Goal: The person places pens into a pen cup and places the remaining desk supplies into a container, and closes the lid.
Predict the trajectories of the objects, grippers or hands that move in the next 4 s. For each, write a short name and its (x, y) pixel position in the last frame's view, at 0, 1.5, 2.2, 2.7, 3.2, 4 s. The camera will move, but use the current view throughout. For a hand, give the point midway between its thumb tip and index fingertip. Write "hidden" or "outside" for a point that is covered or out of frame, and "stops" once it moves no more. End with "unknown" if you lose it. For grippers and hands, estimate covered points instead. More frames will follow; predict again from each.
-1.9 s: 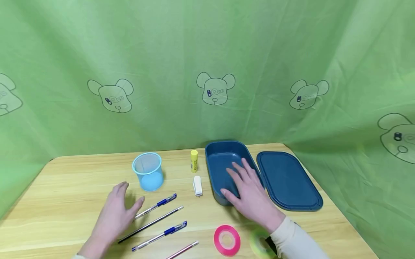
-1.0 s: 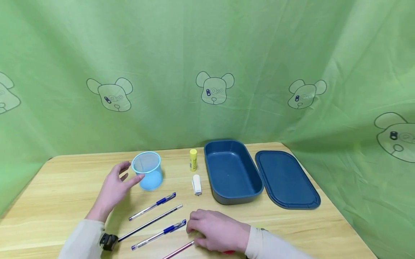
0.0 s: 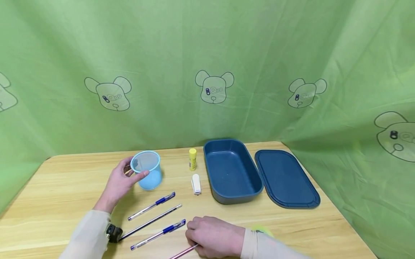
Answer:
red pencil with white eraser: (177, 255) (184, 238) (189, 196) (188, 170) (183, 151) (169, 147)
right hand: (203, 244) (206, 206) (216, 171) (216, 148) (212, 132) (197, 129)

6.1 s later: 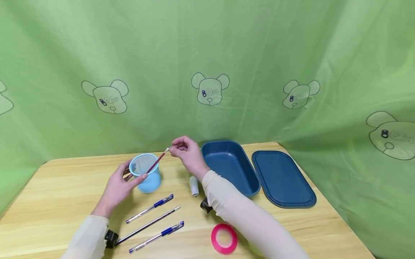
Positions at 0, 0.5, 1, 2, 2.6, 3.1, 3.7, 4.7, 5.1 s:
clear pen with blue cap: (158, 237) (158, 237) (158, 237) (158, 237) (158, 238) (160, 239) (162, 236) (168, 223) (173, 212)
right hand: (183, 147) (191, 154) (189, 185) (188, 221) (191, 228) (192, 229) (191, 223) (187, 206) (188, 194)

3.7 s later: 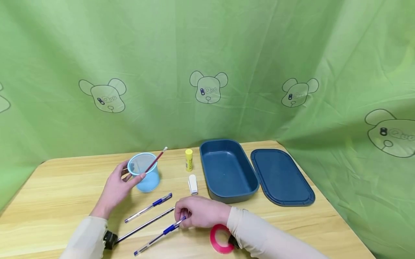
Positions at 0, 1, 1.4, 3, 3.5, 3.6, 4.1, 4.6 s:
clear pen with blue cap: (161, 235) (166, 222) (172, 211) (172, 159) (166, 153) (164, 154) (159, 157) (155, 161)
right hand: (190, 222) (185, 205) (186, 193) (193, 147) (189, 143) (187, 143) (180, 145) (176, 150)

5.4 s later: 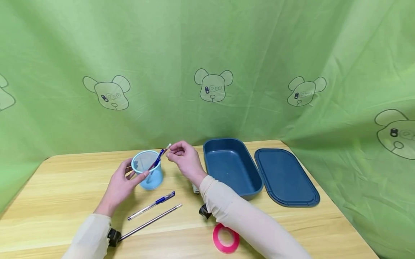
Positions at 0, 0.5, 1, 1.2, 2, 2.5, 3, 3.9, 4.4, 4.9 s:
dark blue pencil with white eraser: (150, 223) (150, 223) (150, 223) (150, 223) (150, 223) (150, 223) (151, 222) (152, 223) (159, 211) (169, 197)
right hand: (180, 152) (180, 152) (181, 161) (181, 166) (181, 191) (185, 201) (189, 206) (192, 204) (192, 193) (192, 173)

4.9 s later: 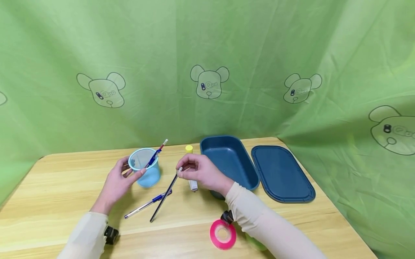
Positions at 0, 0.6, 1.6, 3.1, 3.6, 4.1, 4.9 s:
dark blue pencil with white eraser: (166, 195) (172, 184) (174, 156) (159, 156) stops
right hand: (189, 171) (191, 163) (201, 137) (182, 144) (180, 149) (180, 154) (174, 181)

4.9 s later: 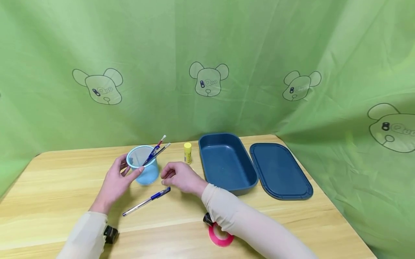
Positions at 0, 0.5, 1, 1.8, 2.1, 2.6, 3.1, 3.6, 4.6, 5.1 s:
clear pen with blue cap: (147, 201) (147, 201) (148, 202) (151, 202) (152, 200) (156, 194) (164, 184) (175, 177) (173, 154) (166, 148)
right hand: (173, 180) (174, 187) (176, 192) (181, 198) (180, 196) (181, 185) (182, 168) (186, 161) (194, 141) (192, 139)

